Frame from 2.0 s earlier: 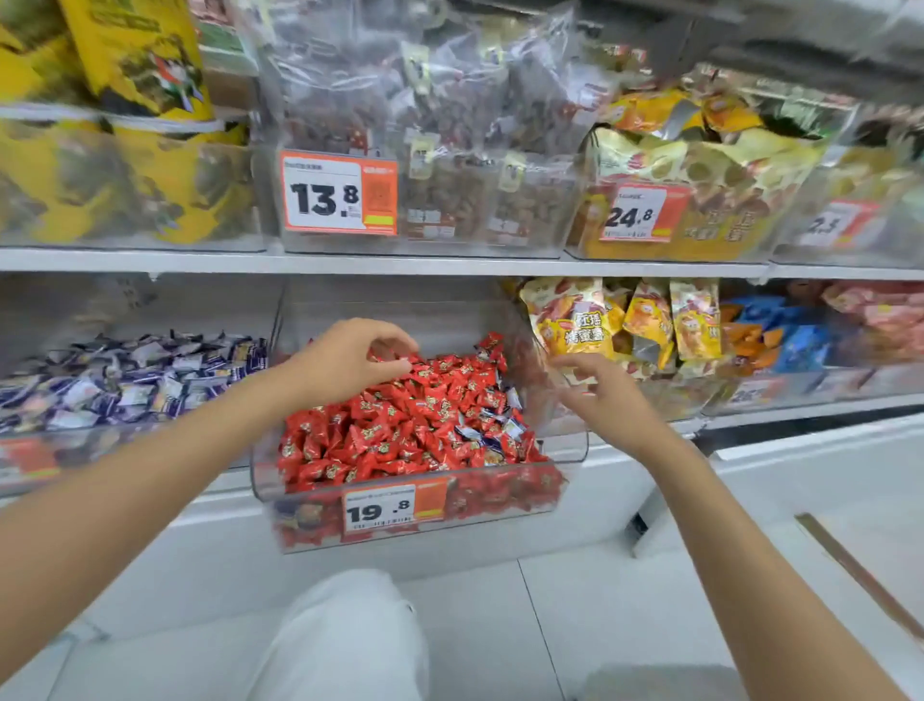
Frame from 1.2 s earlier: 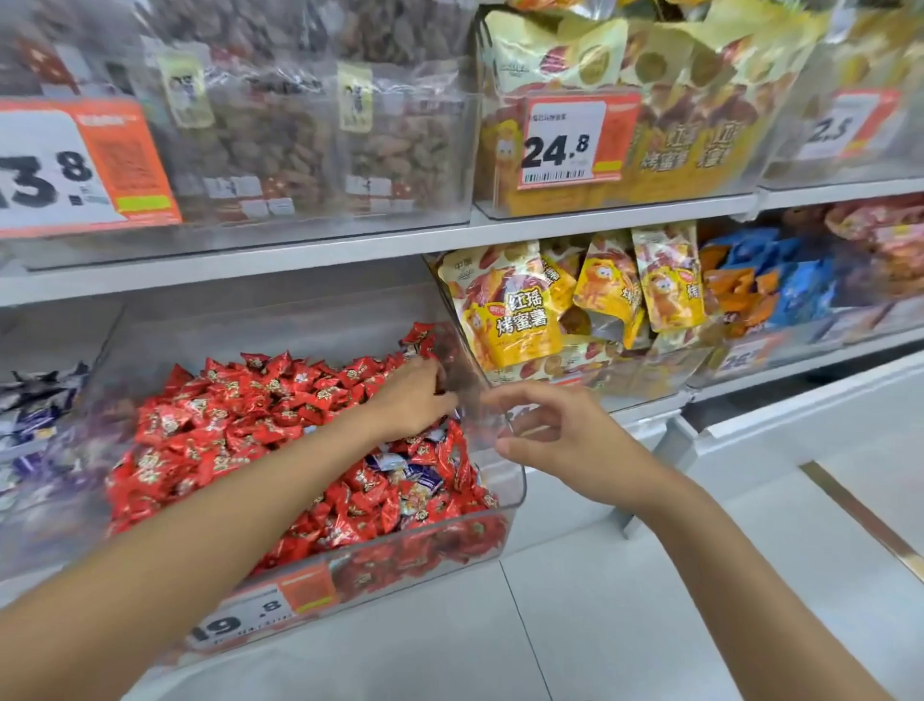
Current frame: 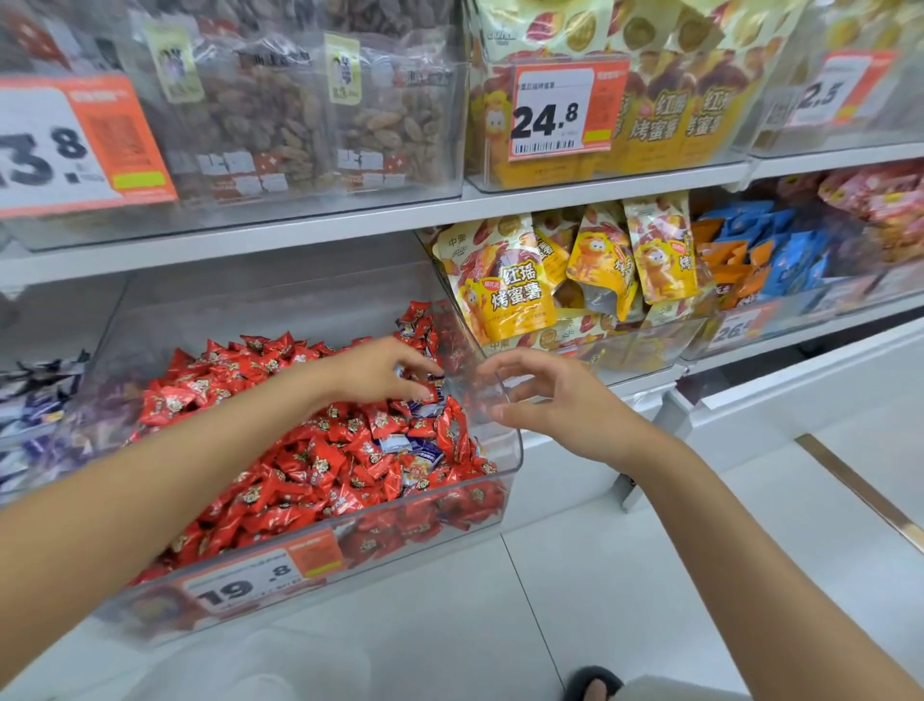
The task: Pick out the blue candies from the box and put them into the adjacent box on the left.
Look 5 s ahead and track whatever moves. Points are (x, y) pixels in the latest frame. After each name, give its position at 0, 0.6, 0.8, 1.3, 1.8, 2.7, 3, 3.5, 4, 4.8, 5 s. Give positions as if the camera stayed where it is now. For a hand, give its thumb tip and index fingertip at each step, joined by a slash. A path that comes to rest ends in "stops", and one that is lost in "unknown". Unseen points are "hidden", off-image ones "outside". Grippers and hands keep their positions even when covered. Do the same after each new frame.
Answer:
bunch of blue wrapped candies: hidden hidden (424, 373) (245, 329) (237, 325) (273, 363) (275, 360) (288, 343) (292, 343) (275, 326) (275, 326)
small bunch of blue wrapped candies: hidden hidden hidden hidden hidden (332, 338) (310, 343) (315, 342) (308, 339) hidden hidden
red wrapped candy: hidden hidden hidden hidden hidden (370, 329) (349, 329) (349, 331) (357, 327) hidden hidden
left hand: (432, 397)/(444, 378) (427, 425)/(432, 408) (436, 383)/(432, 389) (268, 324)/(262, 342) (254, 312)/(254, 327) (293, 347)/(312, 342) (290, 316)/(318, 347) (302, 338)/(305, 334) (305, 345)/(309, 344) (288, 334)/(284, 335) (287, 334)/(285, 335)
right hand: (485, 413)/(475, 374) (488, 413)/(474, 377) (487, 412)/(474, 376) (395, 421)/(388, 397) (395, 380)/(355, 375) (326, 361)/(309, 337) (309, 362)/(287, 329) (306, 359)/(304, 336) (319, 337)/(308, 323) (383, 370)/(371, 336) (414, 430)/(415, 425)

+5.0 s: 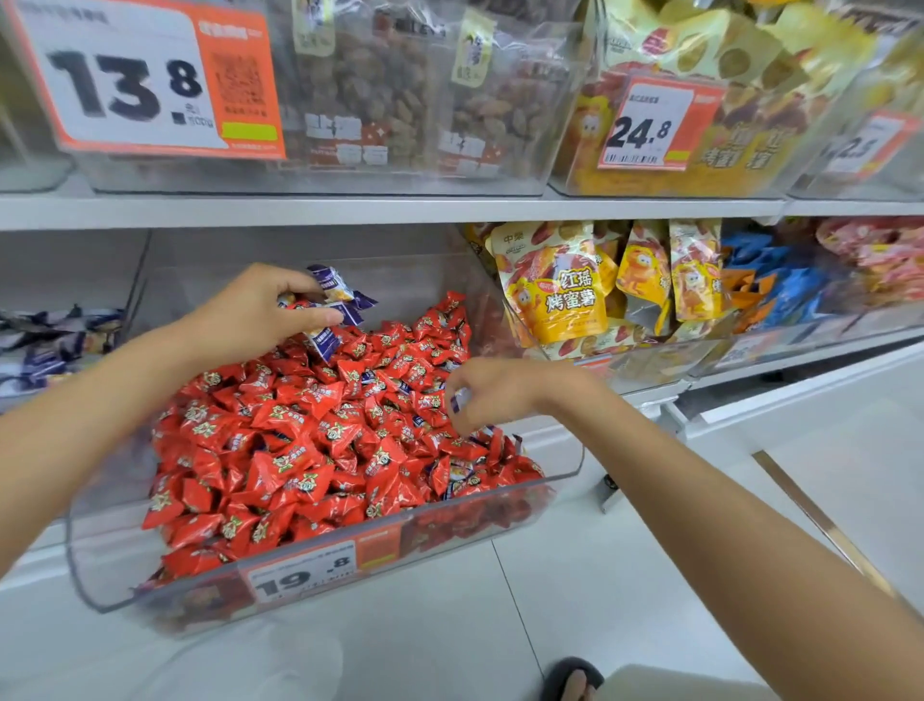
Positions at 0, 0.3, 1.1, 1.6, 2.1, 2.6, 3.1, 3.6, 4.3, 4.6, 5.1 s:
bunch of blue wrapped candies: (331, 304) (330, 302) (325, 301) (325, 302) (323, 304) (324, 307) (321, 308) (319, 308) (290, 296) (129, 339) outside
bunch of blue wrapped candies: (458, 400) (437, 360) (427, 370) (421, 375) (453, 434) (439, 422) (424, 410) (438, 386) (426, 359) (349, 353) (196, 333)
left hand: (342, 314)/(340, 314) (341, 313)/(333, 312) (336, 310)/(333, 308) (335, 315)/(332, 312) (333, 319)/(326, 319) (335, 322)/(331, 322) (333, 322)/(325, 319) (328, 320)/(322, 315) (306, 310)/(301, 307) (153, 361)/(107, 368) outside
right hand: (458, 424)/(457, 419) (403, 388)/(432, 384) (412, 417)/(427, 415) (407, 394)/(428, 380) (449, 455)/(459, 435) (452, 401)/(466, 419) (422, 400)/(450, 410) (442, 369)/(441, 381) (408, 381)/(403, 377) (330, 382)/(323, 371) (164, 363)/(152, 345)

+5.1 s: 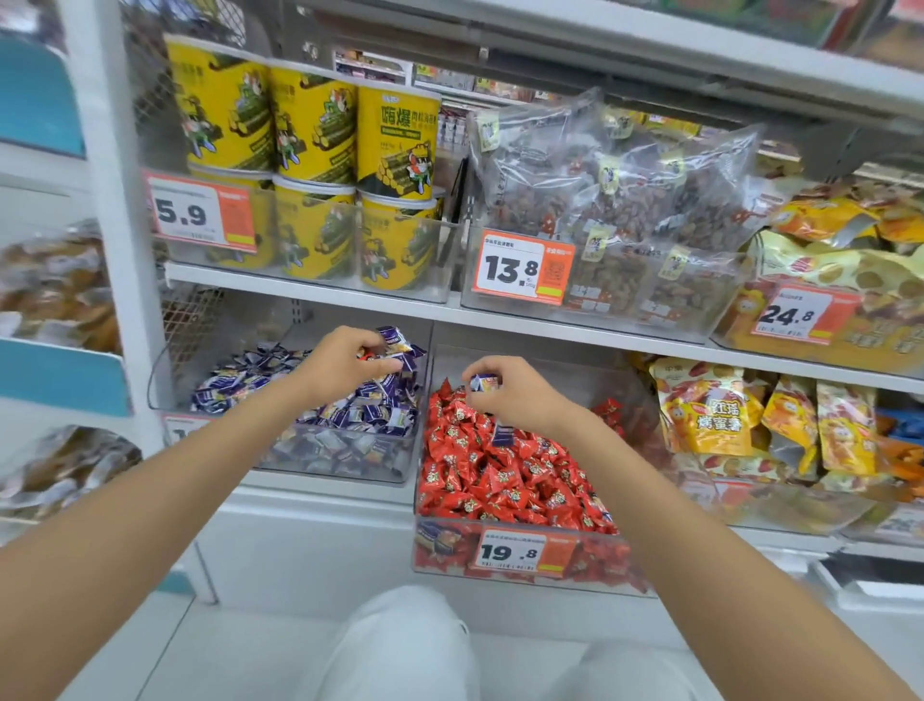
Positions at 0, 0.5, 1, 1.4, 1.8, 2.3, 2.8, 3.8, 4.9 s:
bunch of blue wrapped candies: (391, 348) (259, 356) (239, 372) hidden hidden hidden hidden hidden hidden
bunch of blue wrapped candies: (487, 386) (337, 362) (345, 374) hidden hidden hidden hidden hidden hidden
left hand: (399, 364)/(373, 372) (264, 367)/(255, 349) (260, 389)/(262, 340) (271, 370)/(269, 349) (267, 365)/(270, 348) (479, 426)/(475, 373) (434, 422)/(465, 398) (434, 505)/(444, 407) (436, 536)/(433, 406)
right hand: (469, 398)/(462, 387) (323, 376)/(319, 355) (337, 397)/(338, 344) (338, 398)/(335, 352) (347, 393)/(339, 360) (554, 425)/(541, 405) (490, 458)/(496, 468) (448, 523)/(416, 526) (459, 502)/(437, 510)

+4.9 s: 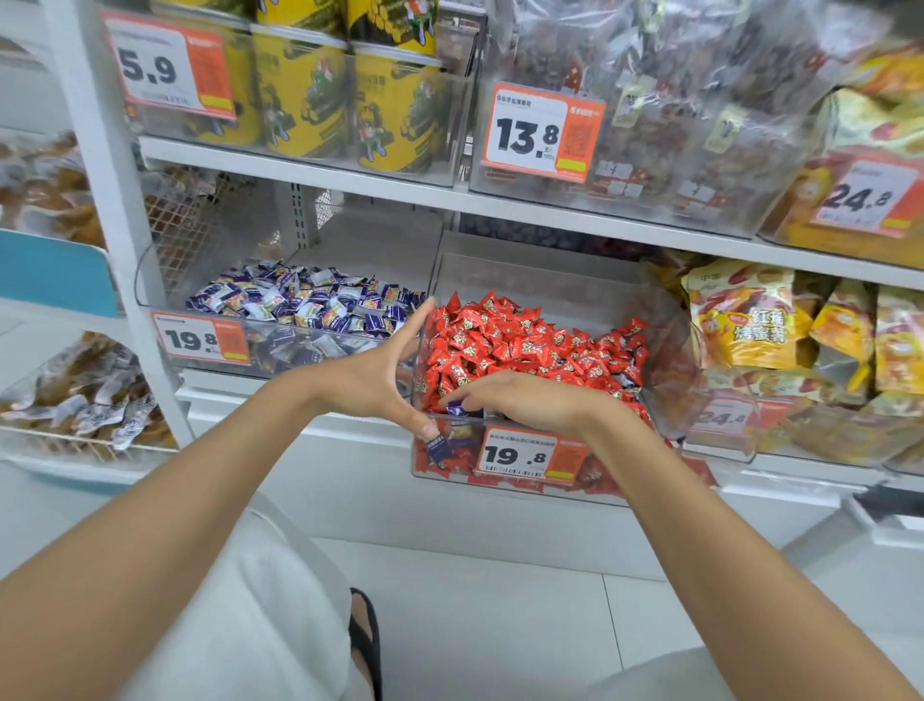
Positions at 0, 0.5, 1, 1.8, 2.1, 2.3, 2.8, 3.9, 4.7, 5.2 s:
few blue wrapped candies: (458, 409) (455, 418) (467, 404) (366, 261) hidden hidden hidden hidden hidden hidden
bunch of blue wrapped candies: hidden hidden hidden hidden hidden hidden hidden (638, 429) (618, 339) (542, 283)
left hand: (437, 435)/(436, 303) (442, 435)/(437, 301) (441, 435)/(434, 301) (302, 405)/(305, 395) (342, 377)/(343, 360) (431, 324)/(440, 307) (663, 416)/(663, 395) (649, 443)/(634, 402) (619, 346)/(639, 331) (561, 312)/(547, 303)
right hand: (463, 401)/(440, 412) (450, 412)/(440, 429) (454, 422)/(441, 409) (352, 270)/(357, 264) (400, 270)/(393, 239) (611, 325)/(601, 317) (744, 422)/(744, 387) (738, 424)/(740, 405) (738, 421)/(746, 398) (680, 362)/(654, 341)

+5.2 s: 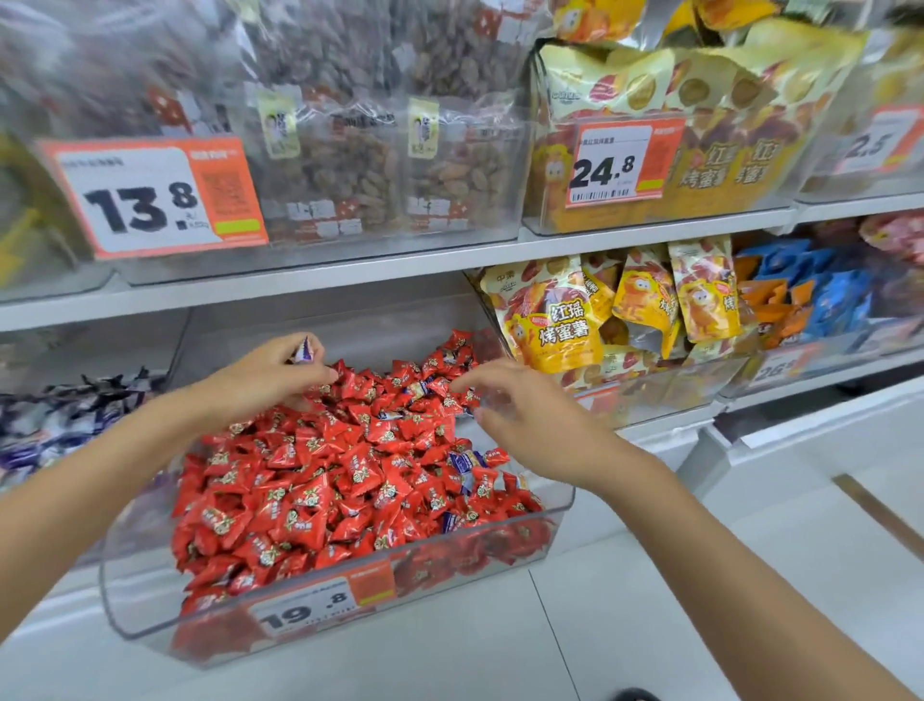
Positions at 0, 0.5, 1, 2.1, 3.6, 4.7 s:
bunch of blue wrapped candies: (303, 353) (274, 341) (283, 357) (278, 355) (278, 354) (301, 368)
left hand: (342, 377)/(318, 375) (304, 340)/(302, 366) (310, 361)/(316, 375) (305, 356)/(313, 375) (306, 354)/(313, 375) (317, 375)/(335, 360)
right hand: (476, 407)/(446, 389) (396, 441)/(353, 403) (417, 407)/(427, 378) (387, 413)/(384, 398) (355, 436)/(355, 422) (421, 430)/(421, 411)

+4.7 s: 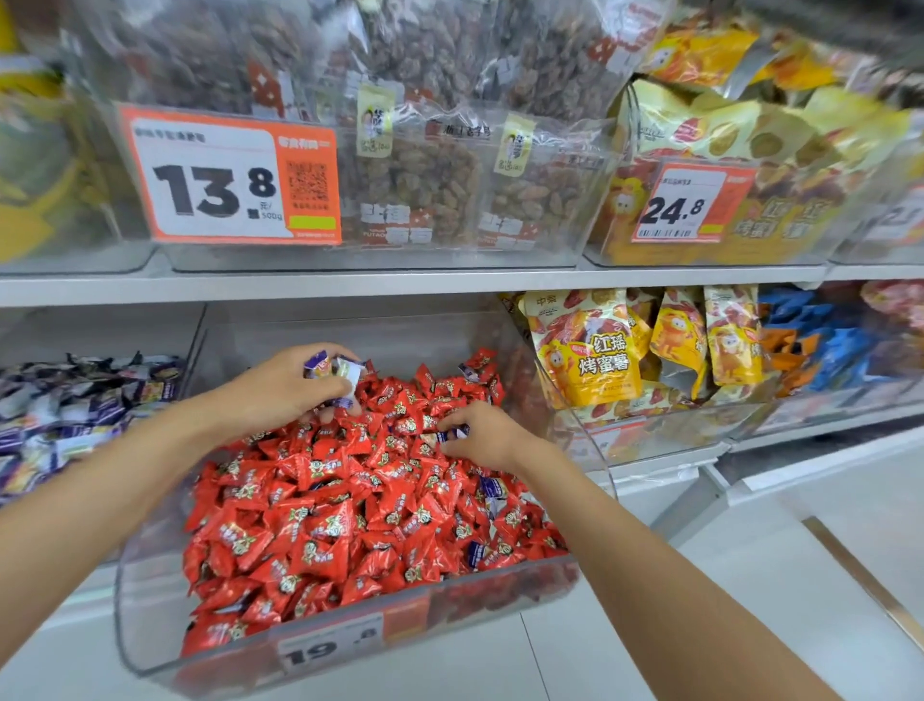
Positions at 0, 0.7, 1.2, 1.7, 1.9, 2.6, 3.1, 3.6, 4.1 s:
bunch of blue wrapped candies: (333, 374) (330, 369) (497, 448) (506, 452) (495, 430) (478, 505) (454, 405) (363, 379) (342, 366)
bunch of blue wrapped candies: (453, 434) (465, 399) (655, 429) (665, 431) (663, 430) (639, 444) (649, 424) (468, 366) (480, 392)
left hand: (349, 383)/(369, 368) (367, 384)/(360, 387) (517, 502)/(513, 465) (523, 455)/(496, 464) (513, 426)/(497, 442) (490, 564)/(506, 542) (462, 438)/(446, 422) (380, 406)/(402, 384) (365, 392)/(390, 367)
right hand: (441, 448)/(439, 427) (435, 379)/(446, 409) (601, 422)/(626, 447) (617, 424)/(635, 450) (616, 423)/(631, 450) (589, 441)/(610, 466) (598, 418)/(622, 444) (473, 380)/(469, 372) (465, 372)/(460, 379)

